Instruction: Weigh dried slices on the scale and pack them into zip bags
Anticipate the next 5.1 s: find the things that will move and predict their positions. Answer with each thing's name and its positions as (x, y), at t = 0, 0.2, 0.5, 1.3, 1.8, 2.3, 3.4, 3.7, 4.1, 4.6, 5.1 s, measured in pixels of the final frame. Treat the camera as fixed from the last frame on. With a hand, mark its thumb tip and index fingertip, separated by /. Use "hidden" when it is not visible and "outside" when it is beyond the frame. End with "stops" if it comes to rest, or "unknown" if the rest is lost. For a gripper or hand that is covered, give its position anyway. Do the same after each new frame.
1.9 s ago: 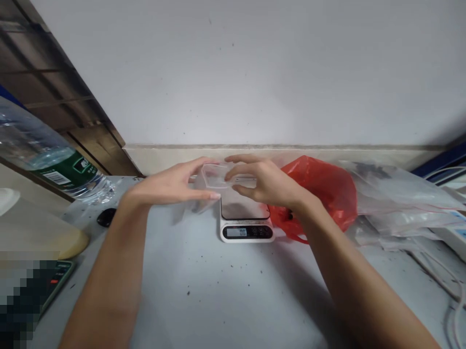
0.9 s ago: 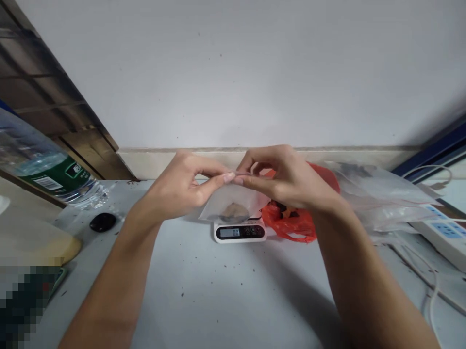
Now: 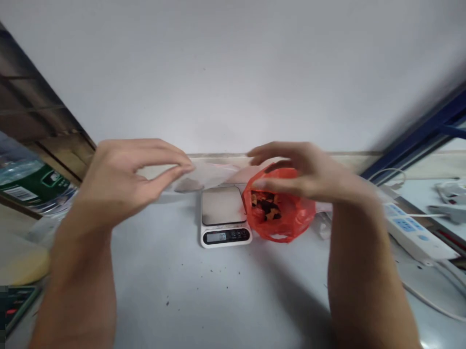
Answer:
clear zip bag: (208, 176) (245, 196) (351, 131) (334, 183) (334, 183) (334, 183) (334, 183) (334, 183) (334, 183) (347, 151) (237, 184)
left hand: (188, 167)/(191, 175) (264, 178)/(261, 187) (288, 187)/(283, 186) (223, 197)/(229, 189) (192, 205)/(201, 206) (204, 213)/(212, 216) (214, 217)/(220, 216) (240, 213)/(244, 210) (282, 215)/(284, 220) (281, 175)/(268, 146) (219, 149)/(212, 154)
right hand: (255, 184)/(249, 167) (244, 205)/(237, 212) (366, 147)/(335, 135) (270, 197)/(259, 196) (273, 198)/(267, 203) (276, 198)/(276, 207) (278, 202)/(276, 209) (304, 181)/(299, 190) (338, 169)/(343, 159) (355, 145)/(336, 146) (266, 184)/(279, 190)

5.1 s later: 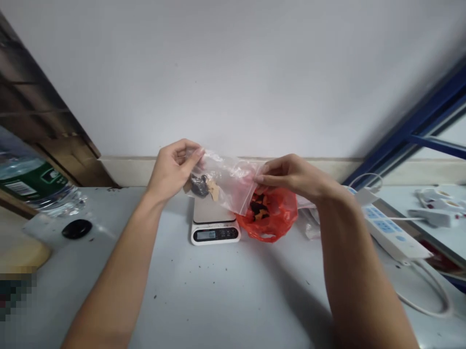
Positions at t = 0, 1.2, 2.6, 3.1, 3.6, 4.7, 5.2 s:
clear zip bag: (222, 181) (215, 199) (266, 179) (242, 153) (154, 199) (184, 221) (184, 221)
clear zip bag: hidden hidden hidden hidden (314, 186) (314, 186) (286, 148)
left hand: (208, 151)/(202, 156) (224, 192)/(227, 197) (249, 159)/(244, 157) (206, 138)/(203, 139) (144, 173)/(143, 175) (243, 200)/(252, 192) (250, 170)/(244, 142)
right hand: (248, 182)/(262, 189) (231, 188)/(241, 180) (288, 190)/(289, 196) (252, 179)/(260, 184) (173, 212)/(163, 214) unknown

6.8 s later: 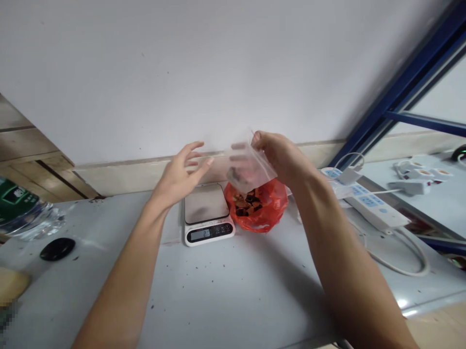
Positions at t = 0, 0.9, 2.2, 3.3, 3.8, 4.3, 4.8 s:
clear zip bag: (244, 163) (267, 159) (253, 173) (233, 146) (244, 157) (233, 153) (236, 153)
left hand: (211, 160)/(205, 149) (237, 174)/(230, 164) (240, 163)/(230, 133) (232, 166)/(222, 167) (236, 175)/(232, 174) (227, 166)/(219, 165) (232, 169)/(225, 167)
right hand: (251, 148)/(256, 149) (284, 137)/(283, 148) (266, 171)/(272, 169) (251, 171)/(254, 170) (250, 178)/(256, 181) (251, 175)/(262, 172) (254, 176)/(267, 167)

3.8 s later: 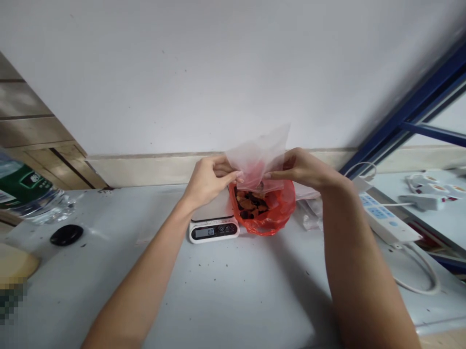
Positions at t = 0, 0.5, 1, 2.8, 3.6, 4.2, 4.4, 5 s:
clear zip bag: (257, 158) (246, 153) (250, 154) (158, 224) (180, 223) stops
clear zip bag: hidden hidden hidden hidden (308, 167) (238, 176) (226, 189) (229, 190)
left hand: (247, 175)/(242, 174) (237, 166)/(230, 164) (242, 169)/(235, 166) (179, 215)/(182, 195) (265, 187)/(267, 193) (215, 155)/(206, 138) (234, 180)/(225, 183) (229, 194)/(231, 203)
right hand: (260, 179)/(265, 183) (261, 176)/(272, 175) (265, 177)/(277, 170) (174, 247)/(164, 254) (321, 164)/(317, 168) (264, 183)/(271, 191) (238, 191)/(251, 193) (236, 199)/(251, 200)

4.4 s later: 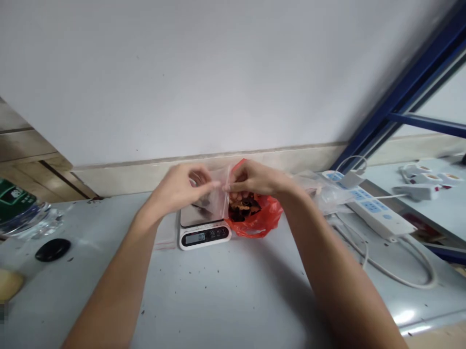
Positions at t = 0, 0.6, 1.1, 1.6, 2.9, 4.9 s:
clear zip bag: (211, 194) (207, 195) (233, 165) (235, 178) (104, 233) (157, 232)
left hand: (220, 184)/(211, 187) (215, 199)/(218, 207) (207, 166)/(204, 152) (233, 162)/(225, 161) (118, 185)/(120, 190) (249, 190)/(251, 196)
right hand: (223, 195)/(237, 197) (220, 203)/(237, 204) (245, 155)/(244, 157) (270, 185)/(283, 190) (151, 211)/(143, 213) (317, 142)/(316, 146)

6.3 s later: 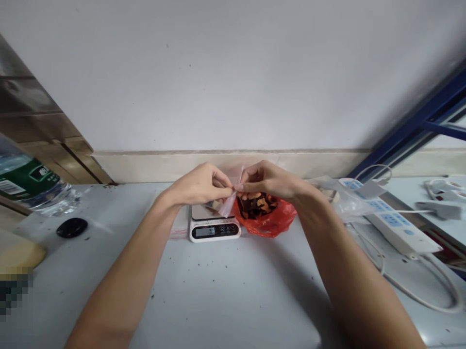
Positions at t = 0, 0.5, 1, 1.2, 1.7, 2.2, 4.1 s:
clear zip bag: (227, 194) (225, 190) (247, 160) (243, 165) (261, 164) (264, 171) (167, 218)
left hand: (229, 196)/(230, 204) (227, 173)/(230, 181) (219, 151)/(216, 139) (231, 154)/(222, 139) (260, 158)/(258, 146) (264, 152)/(265, 149) (193, 190)/(197, 172)
right hand: (236, 195)/(244, 194) (243, 186)/(236, 186) (261, 182)/(249, 150) (284, 201)/(285, 207) (282, 184)/(279, 170) (275, 189)/(263, 173) (245, 183)/(237, 178)

